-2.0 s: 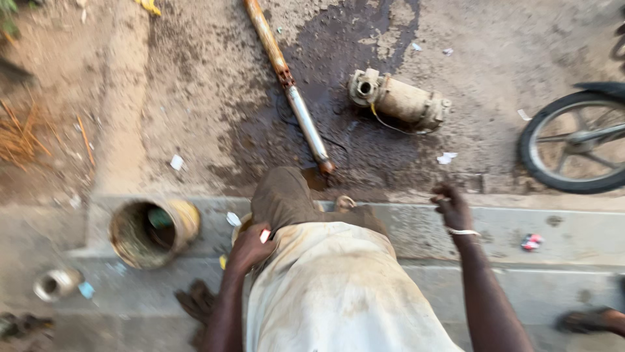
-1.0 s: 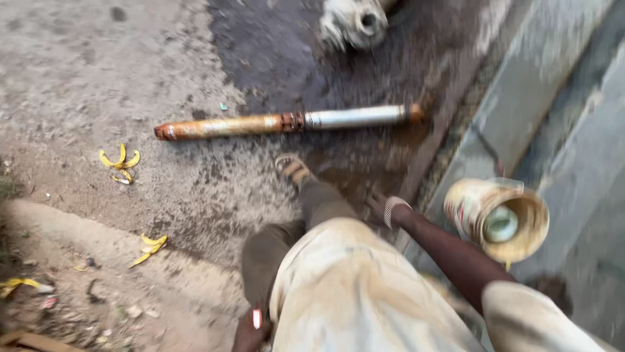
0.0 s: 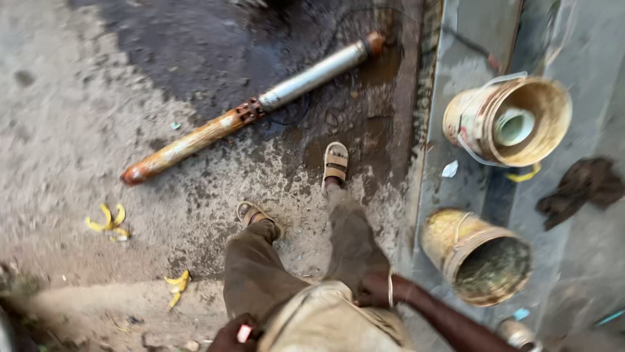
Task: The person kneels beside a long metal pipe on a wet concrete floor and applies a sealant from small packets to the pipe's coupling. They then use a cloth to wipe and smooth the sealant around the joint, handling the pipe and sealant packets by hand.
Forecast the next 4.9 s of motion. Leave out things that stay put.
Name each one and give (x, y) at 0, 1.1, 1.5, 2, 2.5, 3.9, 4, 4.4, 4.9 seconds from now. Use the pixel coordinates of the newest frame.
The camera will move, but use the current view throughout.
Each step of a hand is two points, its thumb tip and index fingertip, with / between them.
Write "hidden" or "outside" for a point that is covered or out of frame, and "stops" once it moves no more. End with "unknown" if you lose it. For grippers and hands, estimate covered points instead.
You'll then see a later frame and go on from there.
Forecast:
small red and black sealant box: (244, 333) (294, 188) (278, 213) (265, 220) (266, 240) stops
white sealant packet: hidden hidden hidden (282, 188) (280, 196) (276, 198) (274, 204) (276, 210) (272, 214)
white sealant packet: hidden hidden hidden (283, 191) (285, 198) (283, 225) stops
left hand: (253, 338)/(254, 326) (304, 190)/(284, 179) (293, 214)/(280, 205) (272, 220)/(263, 213) (281, 205)/(276, 193) (270, 195)/(270, 192) (270, 195)/(268, 195) (275, 201)/(272, 202) (271, 199)/(269, 205)
right hand: (356, 302)/(370, 295) (295, 171)/(283, 171) (276, 189)/(266, 190) (283, 184)/(283, 181) (285, 190)/(279, 188) (272, 200)/(275, 194) (273, 199)/(273, 198) stops

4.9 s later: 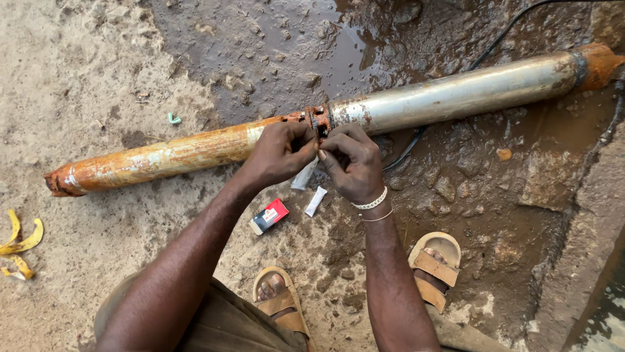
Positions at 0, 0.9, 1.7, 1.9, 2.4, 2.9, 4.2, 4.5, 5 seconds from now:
white sealant packet: (306, 173) (306, 146) (315, 148) (320, 148) (315, 151) (286, 116) (323, 150) (316, 147) (316, 141)
dark sealant putty stick: hidden hidden hidden hidden (322, 147) hidden (320, 137) (317, 128) (314, 127)
torn white wrapper scrap: hidden hidden hidden hidden (341, 153) (321, 191) (291, 200) stops
left hand: (314, 145)/(307, 156) (308, 123)/(313, 126) (321, 145)/(317, 128) (322, 147)/(323, 132) (315, 144)/(324, 137) (280, 104)/(296, 108) (321, 152)/(328, 138) (315, 141)/(323, 124) (310, 140)/(318, 111)
right hand: (320, 149)/(323, 149) (331, 144)/(329, 134) (328, 140)/(327, 140) (335, 141)/(328, 145) (354, 141)/(343, 149) (324, 183)/(329, 187) (344, 129)/(338, 137) (344, 134)/(346, 128) (326, 141)/(327, 134)

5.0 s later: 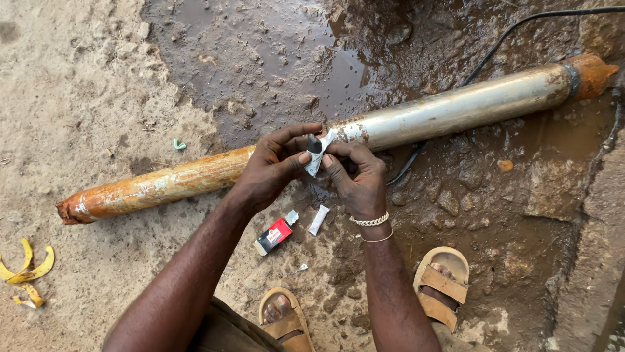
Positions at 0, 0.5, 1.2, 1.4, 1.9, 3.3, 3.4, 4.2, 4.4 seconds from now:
left hand: (310, 157)/(317, 129) (311, 154)/(316, 128) (320, 157)/(313, 138) (314, 149)/(311, 139) (311, 157)/(310, 152) (315, 169)/(313, 159) (316, 168)/(313, 158) (311, 167)/(308, 171) (309, 159)/(311, 164)
right hand: (326, 157)/(327, 151) (325, 155)/(328, 157) (322, 157)/(330, 161) (323, 161)/(328, 163) (316, 160)/(322, 153) (324, 164)/(326, 160) (322, 164)/(324, 161) stops

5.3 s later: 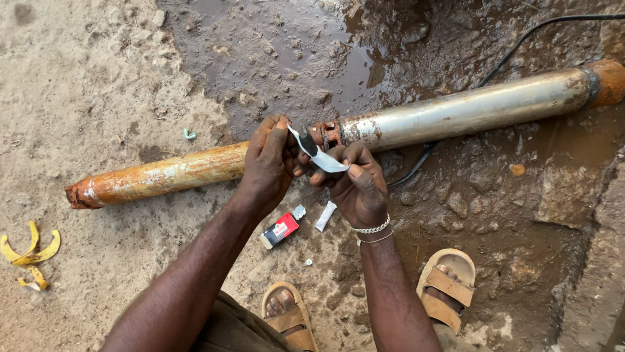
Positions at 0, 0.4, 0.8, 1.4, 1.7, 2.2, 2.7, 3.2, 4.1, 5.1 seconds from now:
white sealant packet: (322, 158) (331, 155) (323, 160) (300, 145) (299, 143) (314, 136) (308, 158) (314, 169) (299, 144) (311, 165)
dark sealant putty stick: (308, 144) (316, 144) (321, 145) (313, 159) (316, 155) (337, 144) (332, 164) (323, 156) (308, 141) hidden
left hand: (282, 117)/(292, 126) (297, 127)/(315, 130) (309, 140)/(315, 141) (296, 123)/(295, 145) (294, 122)/(289, 142) (319, 152)/(317, 142) (312, 164)/(311, 162) (299, 176)/(297, 182) (292, 149)/(295, 143) (292, 150)/(291, 158)
right hand: (354, 168)/(349, 163) (365, 159)/(359, 153) (343, 166)/(349, 145) (310, 167)/(319, 160) (317, 161)/(328, 154) (328, 153)/(337, 134) (319, 170)/(322, 158) (320, 183)/(322, 174) (311, 167)/(306, 163) (319, 164)/(320, 162)

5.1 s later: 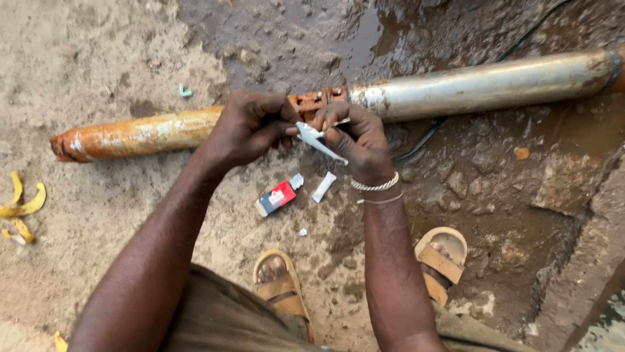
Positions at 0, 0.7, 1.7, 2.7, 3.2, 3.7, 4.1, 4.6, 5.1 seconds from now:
white sealant packet: (314, 138) (305, 126) (239, 199) stops
white sealant packet: (323, 187) (323, 187) (323, 187) (315, 147) (317, 169) (333, 146) (327, 146) (330, 121) (327, 119)
left hand: (295, 122)/(294, 130) (288, 115)/(288, 118) (292, 107)/(287, 82) (309, 130)/(310, 134) (329, 138)/(326, 148) (333, 134)/(334, 128) (320, 134)/(326, 132) (330, 137)/(320, 132) (316, 136)/(325, 123)
right hand: (325, 137)/(325, 135) (312, 132)/(313, 122) (335, 192)/(327, 180) (323, 135)/(326, 131) (332, 141)/(334, 143) (350, 125)/(353, 128) (334, 134)/(339, 132) (332, 128)/(334, 122) (329, 129)/(331, 121)

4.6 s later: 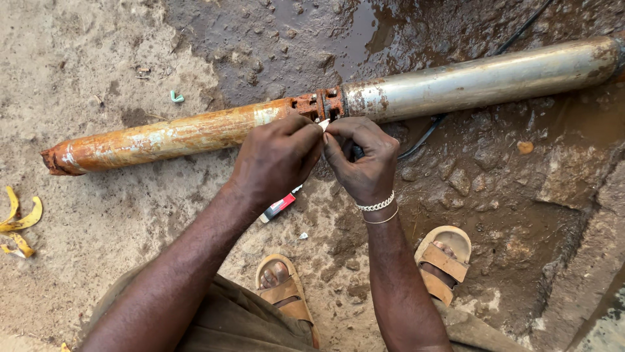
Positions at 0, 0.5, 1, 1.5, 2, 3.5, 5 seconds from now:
white sealant packet: (323, 126) (320, 124) (319, 129) (316, 157) (317, 149) (300, 146) (311, 131)
left hand: (324, 143)/(313, 138) (309, 143)/(318, 129) (316, 147)/(310, 143) (305, 135)/(315, 134) (311, 147)/(310, 134) (303, 130)/(296, 125) (311, 145)/(299, 140)
right hand: (325, 134)/(328, 128) (323, 135)/(324, 127) (323, 137)/(327, 136) (337, 140)/(336, 141) (327, 140)/(328, 135) (316, 141)/(312, 135) (312, 138)/(315, 133)

